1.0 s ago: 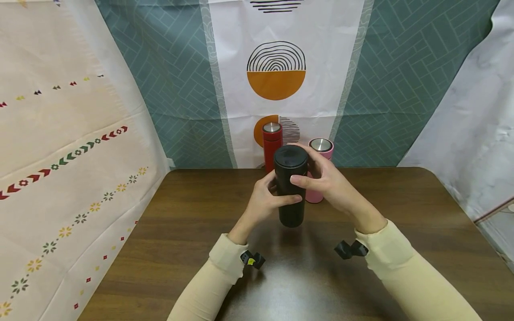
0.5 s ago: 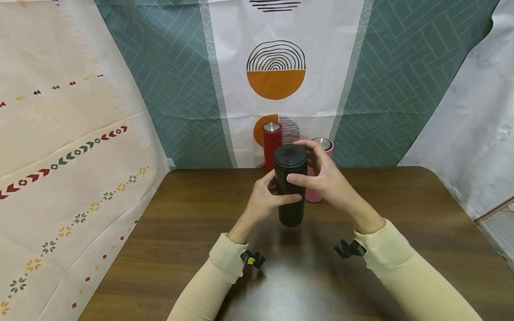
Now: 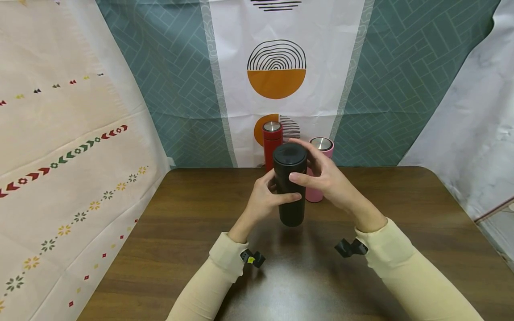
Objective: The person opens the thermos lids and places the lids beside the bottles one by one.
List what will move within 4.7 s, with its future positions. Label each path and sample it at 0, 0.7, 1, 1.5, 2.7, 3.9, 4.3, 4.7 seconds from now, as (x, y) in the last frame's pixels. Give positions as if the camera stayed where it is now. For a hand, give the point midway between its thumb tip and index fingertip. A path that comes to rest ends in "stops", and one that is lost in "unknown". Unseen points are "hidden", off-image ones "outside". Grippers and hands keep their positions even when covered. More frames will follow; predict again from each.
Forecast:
black thermos lid: (290, 159) (289, 158) (290, 158) (290, 159) (291, 159) (293, 149) (298, 147) (317, 138)
right hand: (289, 157) (289, 158) (291, 160) (290, 159) (289, 160) (291, 150) (301, 148) (316, 135)

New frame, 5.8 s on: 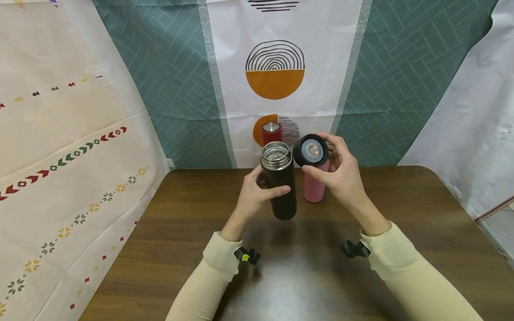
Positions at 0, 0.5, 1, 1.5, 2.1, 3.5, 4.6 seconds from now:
black thermos bottle: (280, 183) (275, 179) (263, 173) (245, 170) (231, 167) (212, 164) (214, 168)
black thermos lid: (311, 151) (309, 155) (301, 159) (286, 164) (266, 167) (242, 177) (241, 189)
left hand: (282, 175) (274, 167) (261, 163) (240, 162) (225, 157) (205, 154) (208, 160)
right hand: (308, 151) (306, 156) (299, 159) (282, 165) (262, 167) (237, 178) (239, 189)

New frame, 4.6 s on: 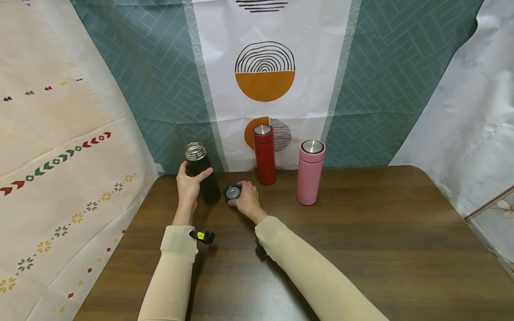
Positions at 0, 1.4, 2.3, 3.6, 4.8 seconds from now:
left hand: (198, 164) (188, 154) (200, 146) (251, 155) (276, 149)
right hand: (231, 193) (231, 175) (244, 164) (301, 165) (323, 167)

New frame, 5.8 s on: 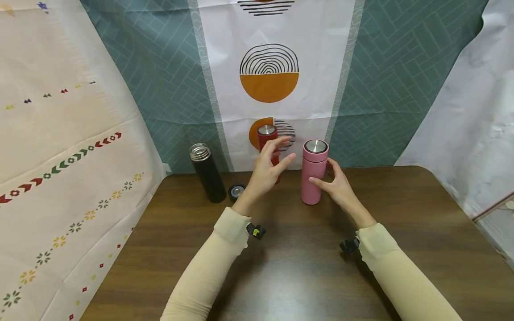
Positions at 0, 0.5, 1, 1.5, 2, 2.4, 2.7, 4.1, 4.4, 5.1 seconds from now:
pink thermos bottle: (313, 177) (313, 177) (313, 178) (313, 178) (313, 177) (313, 178) (308, 181) (288, 209) (288, 214) (293, 201)
pink thermos lid with steel top: (316, 149) (316, 149) (316, 149) (316, 149) (316, 149) (316, 149) (316, 149) (286, 174) (287, 180) (291, 169)
left hand: (291, 146) (296, 147) (298, 149) (298, 151) (296, 151) (293, 148) (287, 147) (287, 172) (290, 178) (293, 167)
right hand: (316, 168) (313, 169) (311, 171) (310, 172) (309, 172) (309, 171) (304, 173) (283, 201) (283, 207) (287, 195)

